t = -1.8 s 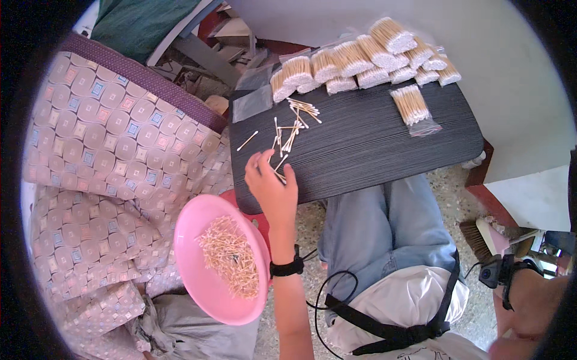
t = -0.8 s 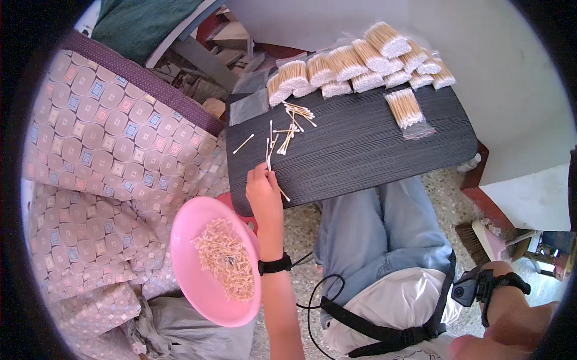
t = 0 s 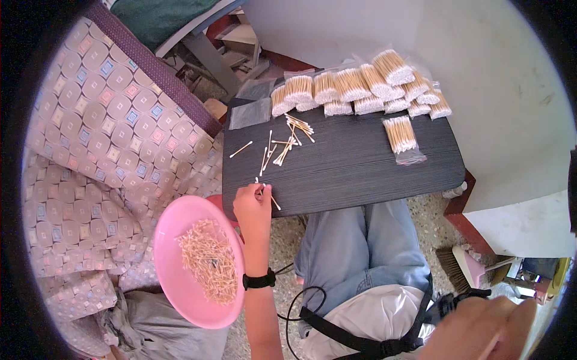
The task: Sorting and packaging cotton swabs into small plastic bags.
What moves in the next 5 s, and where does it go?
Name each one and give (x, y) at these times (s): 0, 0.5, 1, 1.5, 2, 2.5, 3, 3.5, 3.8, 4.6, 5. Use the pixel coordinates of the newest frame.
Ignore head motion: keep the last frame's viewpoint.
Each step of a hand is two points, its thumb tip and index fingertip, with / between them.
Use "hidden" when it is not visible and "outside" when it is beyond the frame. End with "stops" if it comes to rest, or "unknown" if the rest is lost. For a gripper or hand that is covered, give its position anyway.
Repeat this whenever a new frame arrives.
small bunch of wooden cotton swabs: (261, 188) (268, 185) (332, 155) (327, 164) (330, 176) (334, 179) (341, 167) (345, 163) stops
left hand: (261, 191)/(256, 188) (270, 189)/(269, 185) (331, 161)/(333, 155) (323, 160)/(322, 150) (318, 170)/(323, 159) (318, 156)/(321, 143) (280, 165)/(272, 154) (274, 161)/(271, 161) (286, 161)/(290, 165) (336, 151)/(334, 148) (327, 150)/(326, 146)

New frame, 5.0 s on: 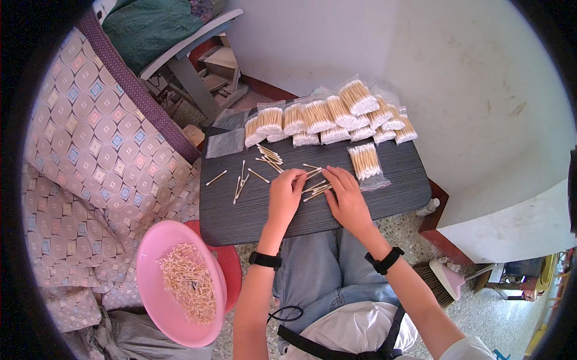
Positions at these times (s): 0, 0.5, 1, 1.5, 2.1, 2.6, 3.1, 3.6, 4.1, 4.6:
left hand: (304, 175)/(304, 172) (299, 177)/(300, 174) (300, 178)/(300, 176) (294, 174)/(295, 171) (297, 176)/(298, 173) (300, 175)/(300, 171) (305, 179)/(309, 172) (267, 187)/(262, 185) (296, 186)/(301, 180) (306, 182)/(310, 176)
right hand: (327, 191)/(326, 170) (324, 195)/(319, 185) (325, 195)/(320, 179) (325, 183)/(319, 163) (335, 179)/(324, 167) (338, 175)/(332, 162) (335, 177)/(331, 164) (336, 176)/(332, 165) (337, 176)/(332, 164) (332, 182)/(326, 173)

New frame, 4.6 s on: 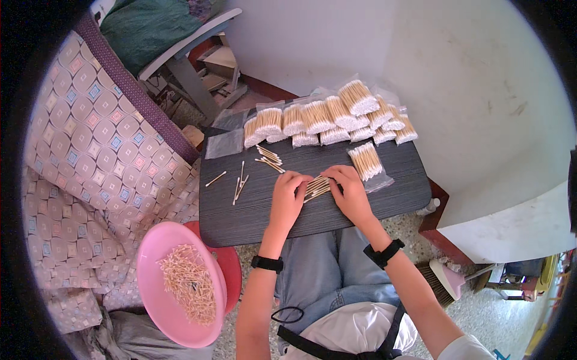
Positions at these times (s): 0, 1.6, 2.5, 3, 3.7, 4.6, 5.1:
left hand: (305, 183)/(309, 177) (308, 197)/(297, 176) (305, 197)/(296, 186) (304, 196)/(295, 186) (295, 198)/(294, 186) (296, 197)/(295, 186) (293, 196)/(288, 185)
right hand: (331, 183)/(325, 174) (323, 185)/(321, 172) (324, 185)/(323, 177) (326, 185)/(322, 178) (333, 188)/(324, 182) (337, 188)/(330, 188) (329, 184)/(326, 177)

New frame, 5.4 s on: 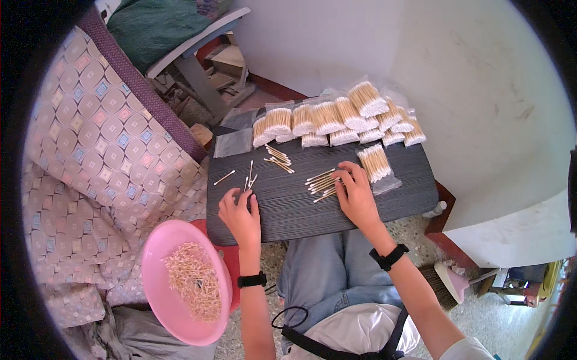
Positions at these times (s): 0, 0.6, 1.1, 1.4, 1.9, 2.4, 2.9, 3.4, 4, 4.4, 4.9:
small bunch of wooden cotton swabs: (323, 184) (323, 184) (323, 184) (323, 184) (327, 186) (325, 188) (322, 191) (325, 187) (324, 186) (325, 185) (335, 203)
left hand: (251, 197)/(244, 188) (252, 193)/(248, 192) (310, 173)/(307, 171) (311, 176)/(309, 173) (319, 187)/(320, 172) (302, 168)/(308, 156) (300, 169)/(307, 161) (323, 197)/(321, 180) (321, 190)/(318, 185) (320, 188)/(315, 186) (333, 209)/(331, 199)
right hand: (338, 183)/(336, 176) (340, 181)/(338, 176) (341, 181)/(339, 175) (341, 181)/(339, 170) (334, 182)/(329, 169) (333, 177)/(326, 165) (330, 190)/(324, 172) (334, 195)/(325, 179) (332, 189)/(329, 183) (331, 189)/(330, 183) (348, 211)/(343, 203)

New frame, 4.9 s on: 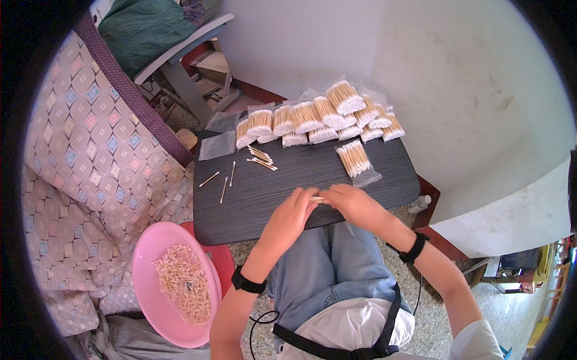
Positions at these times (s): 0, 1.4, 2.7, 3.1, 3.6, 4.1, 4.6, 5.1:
small bunch of wooden cotton swabs: (316, 199) (371, 184) (363, 178) (364, 178) (361, 175) hidden hidden hidden
left hand: (315, 205)/(313, 196) (360, 179)/(359, 174) (359, 184)/(359, 164) (358, 183)/(357, 163) (358, 182)/(357, 164) (358, 183)/(356, 165) (358, 182)/(356, 174) (358, 182)/(355, 182)
right hand: (330, 207)/(324, 198) (377, 195)/(378, 198) (361, 181)/(364, 185) (365, 183)/(367, 183) (363, 183)/(364, 180) (362, 185)/(366, 178) (365, 182)/(375, 163) (363, 180)/(366, 166)

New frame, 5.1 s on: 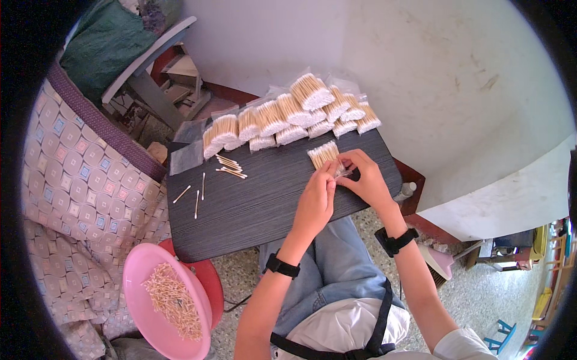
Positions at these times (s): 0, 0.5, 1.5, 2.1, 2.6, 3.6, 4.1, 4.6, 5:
clear zip bag of cotton swabs: (328, 161) (329, 162) (331, 179) (325, 193) (319, 183) (318, 193) (319, 193) (320, 195) (311, 193)
left hand: (334, 181)/(331, 180) (335, 182)/(331, 182) (342, 191)/(338, 166) (330, 195)/(327, 183) (316, 186)/(319, 174) (310, 181)/(312, 182) (312, 181)/(314, 186) (314, 183)/(316, 177) (297, 180)/(301, 183)
right hand: (339, 177)/(341, 163) (344, 177)/(342, 162) (354, 176)/(353, 173) (335, 191)/(330, 182) (324, 185)/(321, 176) (322, 180)/(315, 175) (323, 177)/(315, 177) (327, 174)/(319, 177) (315, 185)/(312, 181)

